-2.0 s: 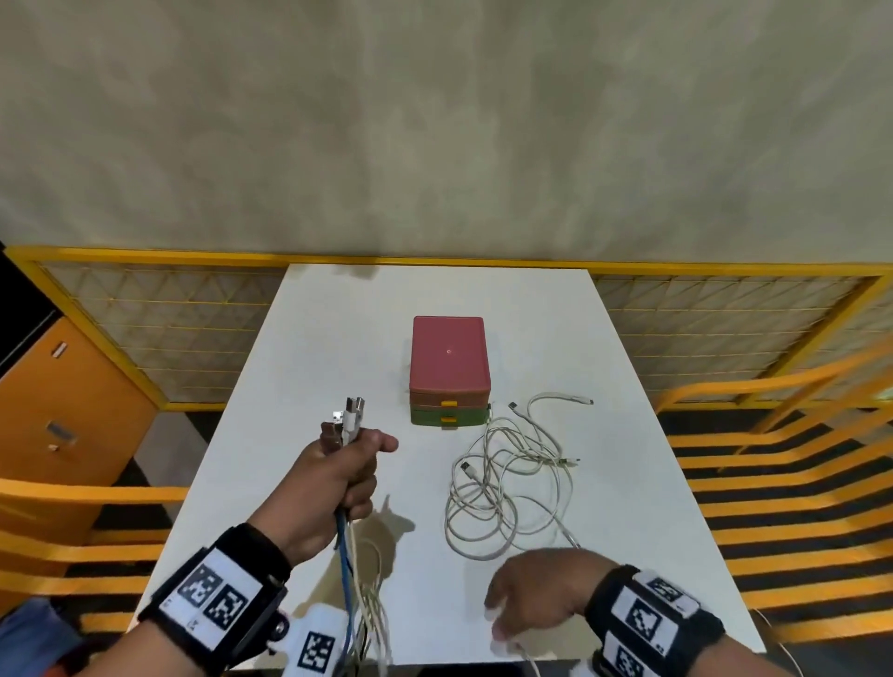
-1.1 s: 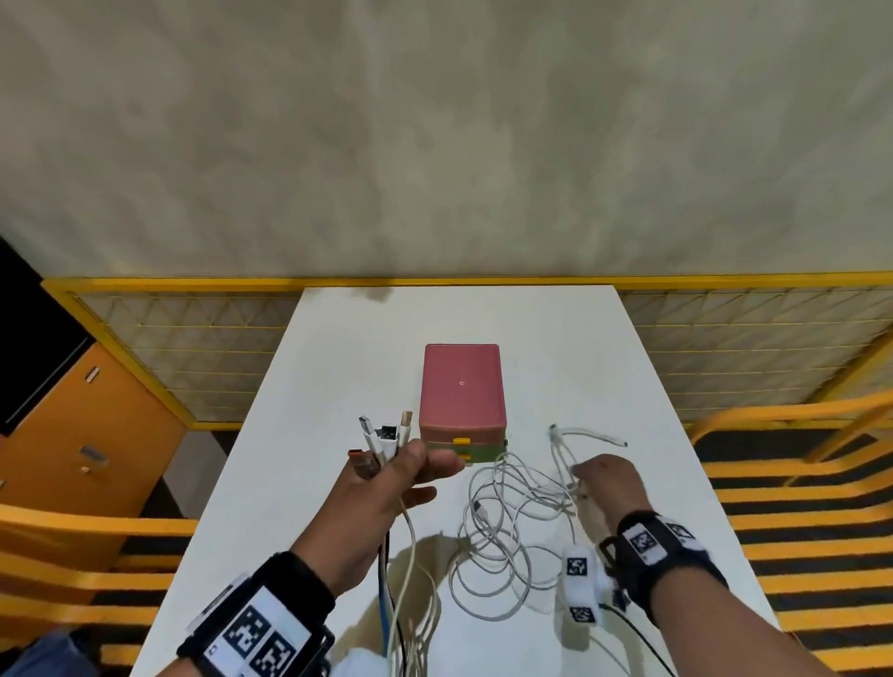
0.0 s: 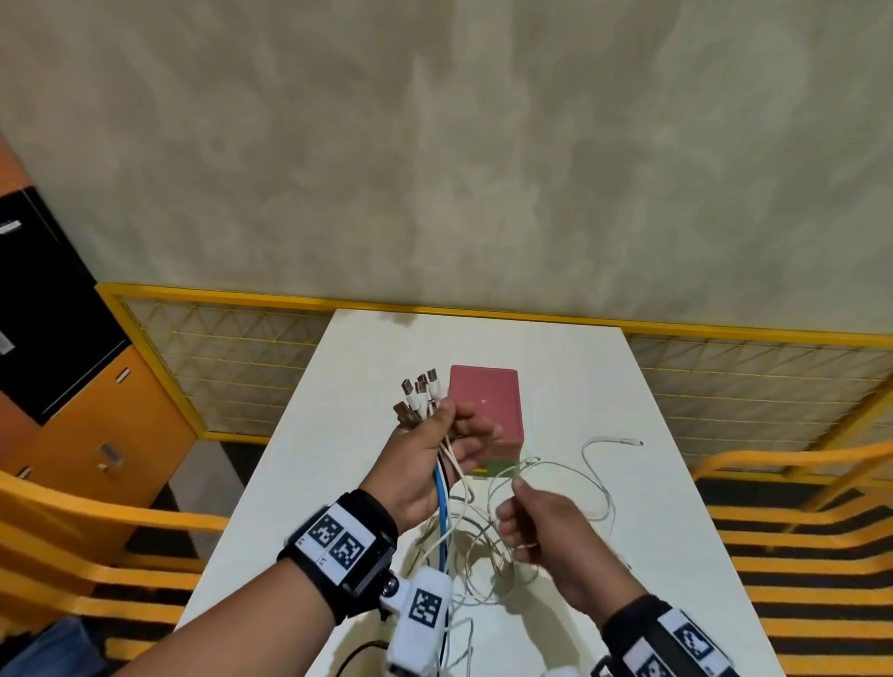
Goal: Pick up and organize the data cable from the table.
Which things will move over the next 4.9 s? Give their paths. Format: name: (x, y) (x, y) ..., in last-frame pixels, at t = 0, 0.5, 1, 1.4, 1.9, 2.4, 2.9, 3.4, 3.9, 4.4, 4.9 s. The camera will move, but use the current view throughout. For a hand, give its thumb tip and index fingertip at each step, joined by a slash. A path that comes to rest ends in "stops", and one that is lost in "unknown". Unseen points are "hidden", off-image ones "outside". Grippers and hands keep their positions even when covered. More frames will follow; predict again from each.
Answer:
bundle of white and blue data cables: (440, 482) (396, 566) (391, 519) (438, 537) (386, 612) (444, 529) (404, 586) (390, 508) (416, 494) (411, 490) (466, 473)
white data cable: (505, 505) (514, 475) (495, 493) (510, 495) (522, 499) (475, 557) (506, 555) (512, 633) hidden hidden hidden
white data cable: hidden hidden hidden hidden hidden hidden hidden (572, 533) (558, 516) (562, 490) (526, 446)
left hand: (449, 402)/(474, 413) (438, 507)/(431, 541) (439, 480)/(433, 501) (488, 537)/(490, 529) (415, 624)/(393, 627) (493, 515)/(479, 505) (451, 596)/(444, 597) (428, 424)/(450, 454) (436, 416)/(479, 478) (433, 419)/(474, 449) (505, 411)/(529, 414)
right hand: (511, 477)/(501, 517) (534, 424)/(530, 433) (515, 446)/(495, 449) (512, 449)/(497, 453) (537, 450)/(525, 446) (472, 473)/(456, 472) (506, 506)/(499, 501) outside (557, 498)/(561, 494) (560, 489)/(559, 502) (518, 411)/(516, 420)

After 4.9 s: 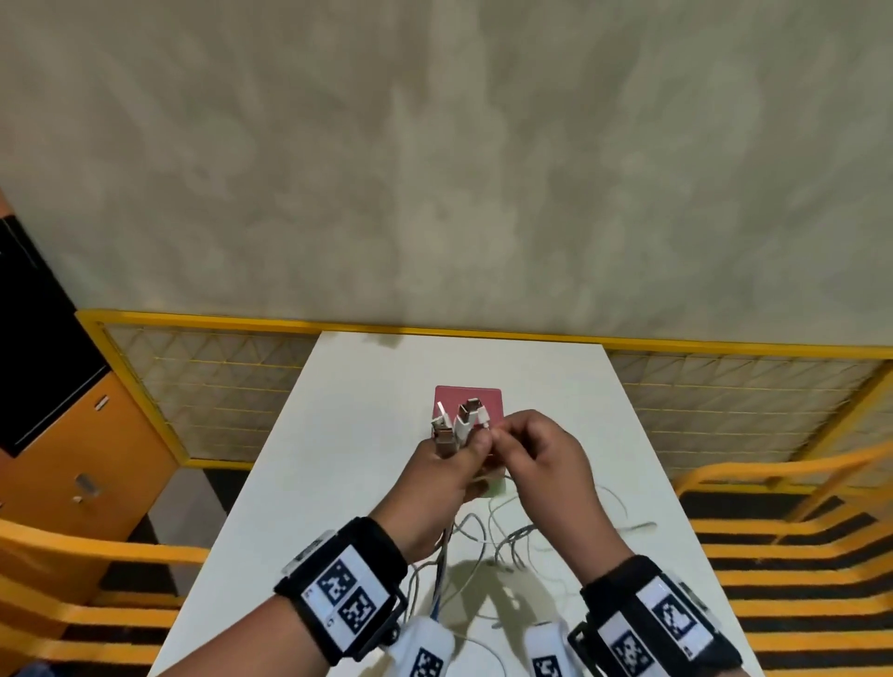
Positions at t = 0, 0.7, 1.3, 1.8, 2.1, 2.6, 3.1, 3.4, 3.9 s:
bundle of white and blue data cables: (446, 496) (440, 497) (374, 565) (380, 546) (451, 535) (361, 662) (437, 555) (397, 649) (373, 599)
white data cable: (497, 468) (500, 521) (514, 506) (499, 564) (488, 579) (534, 517) (459, 596) (510, 560) (478, 595)
left hand: (483, 432)/(507, 434) (460, 428)/(491, 438) (412, 503)/(416, 539) (429, 494)/(428, 521) (494, 526)/(494, 523) outside (478, 555)/(472, 551) outside (434, 568)/(419, 571)
right hand: (495, 431)/(493, 441) (512, 459)/(505, 470) (528, 470)/(523, 470) (497, 505)/(487, 498) (483, 495)/(457, 490) (549, 471)/(542, 467) (472, 511)/(441, 514) (520, 503)/(507, 498) (478, 531)/(463, 530)

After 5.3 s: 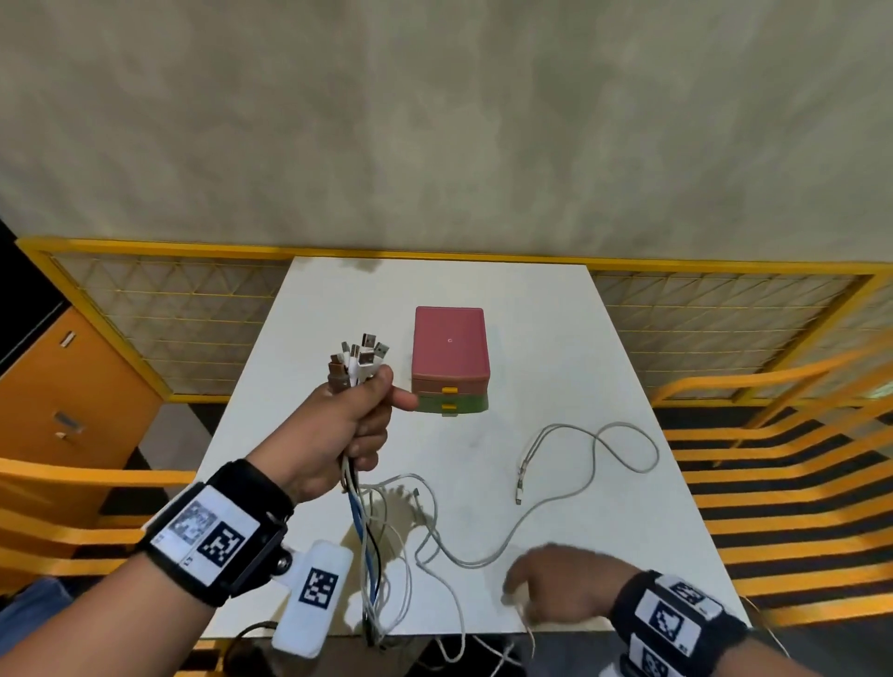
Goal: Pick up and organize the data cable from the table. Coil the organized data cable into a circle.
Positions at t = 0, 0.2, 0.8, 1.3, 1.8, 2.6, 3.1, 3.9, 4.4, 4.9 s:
bundle of white and blue data cables: (354, 468) (352, 468) (368, 449) (414, 431) (398, 429) (348, 577) (435, 438) (414, 463) (409, 528) (347, 532)
white data cable: (586, 461) (586, 461) (560, 436) (535, 446) (473, 457) (491, 440) (466, 472) (472, 457) (494, 453) (509, 578)
left hand: (385, 365)/(415, 403) (389, 369)/(415, 412) (384, 369)/(419, 375) (432, 362)/(464, 374) (402, 349)/(434, 363) (377, 585)/(340, 617) (479, 425)/(477, 414) (471, 413)/(479, 412) (462, 514)/(459, 502) (402, 478)/(391, 478)
right hand: (528, 612)/(506, 596) (484, 516)/(486, 524) (469, 415)/(477, 430) (429, 430)/(437, 439) (476, 410)/(476, 442) (529, 361)/(516, 368) (472, 390)/(439, 390) (485, 397)/(468, 398) (515, 390)/(502, 388) (498, 538)/(490, 550)

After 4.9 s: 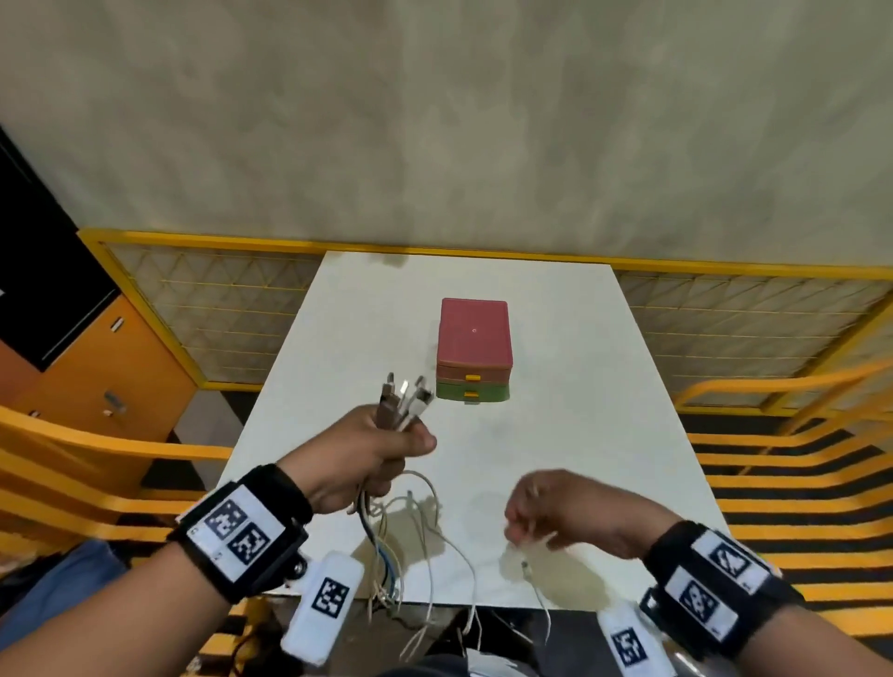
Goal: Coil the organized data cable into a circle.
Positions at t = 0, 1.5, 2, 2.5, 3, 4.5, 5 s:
bundle of white and blue data cables: (380, 489) (405, 357) (456, 386) (409, 345) (425, 351) (429, 362) (408, 354)
left hand: (430, 445)/(420, 443) (389, 178)/(460, 244) (460, 397)/(466, 410) (414, 264)/(475, 282) (448, 306)/(465, 255) (431, 293)/(474, 313) (401, 241)/(411, 288)
right hand: (518, 508)/(510, 518) (431, 450)/(415, 458) (447, 394)/(462, 401) (409, 331)/(386, 284) (426, 384)/(444, 349) (416, 391)/(406, 315) (396, 431)/(428, 381)

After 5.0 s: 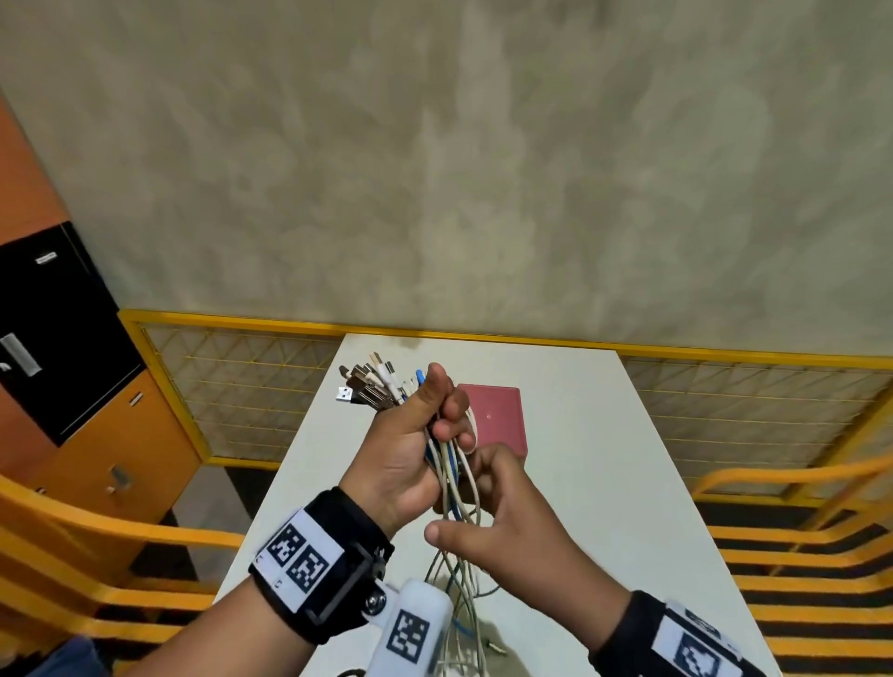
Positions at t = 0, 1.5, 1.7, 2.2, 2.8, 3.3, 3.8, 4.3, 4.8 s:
bundle of white and blue data cables: (444, 458) (471, 468) (451, 451) (454, 456) (453, 517) (438, 452) (491, 503) (484, 543) (488, 547)
left hand: (442, 359)/(447, 397) (486, 429)/(475, 451) (473, 407)/(475, 400) (449, 367)/(470, 395) (476, 488)/(474, 519) (446, 382)/(449, 403) (507, 471)/(505, 499) (517, 513)/(521, 532) (514, 552)/(533, 560)
right hand: (430, 534)/(459, 482) (480, 507)/(463, 501) (456, 500)/(471, 520) (441, 557)/(452, 566) (518, 530)/(498, 517) (505, 493)/(509, 532) (504, 457)/(481, 487) (471, 499)/(460, 495) (472, 514)/(473, 502)

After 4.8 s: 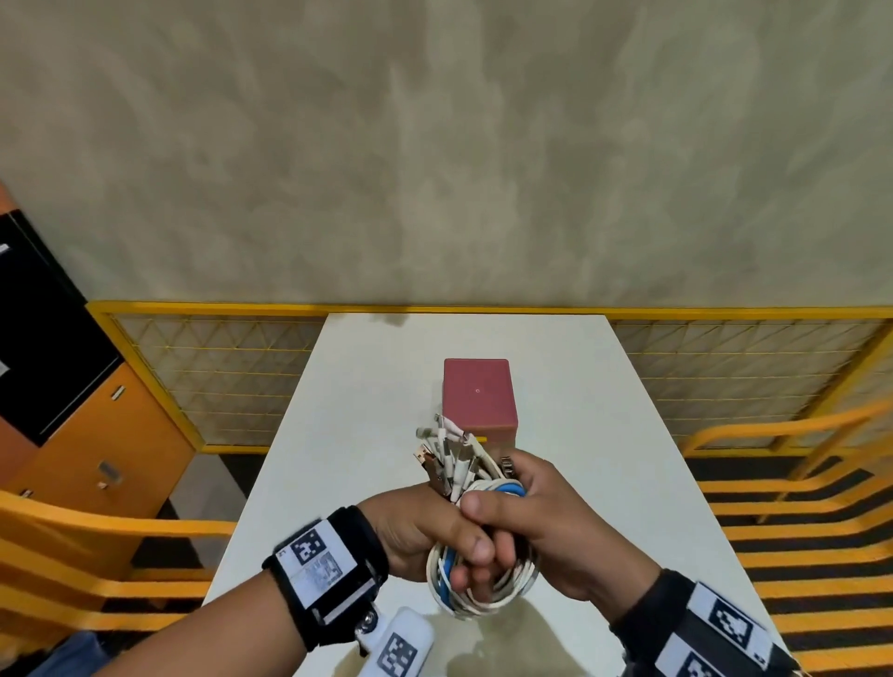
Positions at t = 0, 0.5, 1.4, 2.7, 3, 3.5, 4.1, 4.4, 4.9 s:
bundle of white and blue data cables: (474, 533) (481, 515) (491, 506) (487, 486) (488, 497) (483, 491) (487, 492) (485, 496) (464, 465)
left hand: (500, 539)/(521, 543) (502, 522)/(520, 492) (489, 490)/(477, 414) (498, 469)/(496, 410) (503, 489)/(514, 471) (504, 470)/(516, 448) (505, 462)/(508, 442) (495, 469)/(501, 445) (468, 436)/(476, 417)
right hand: (456, 500)/(458, 486) (466, 474)/(469, 467) (473, 482)/(466, 458) (481, 467)/(472, 443) (485, 461)/(480, 438) (484, 434)/(467, 434) (490, 404)/(464, 393) (479, 420)/(493, 368) (534, 401)/(531, 395)

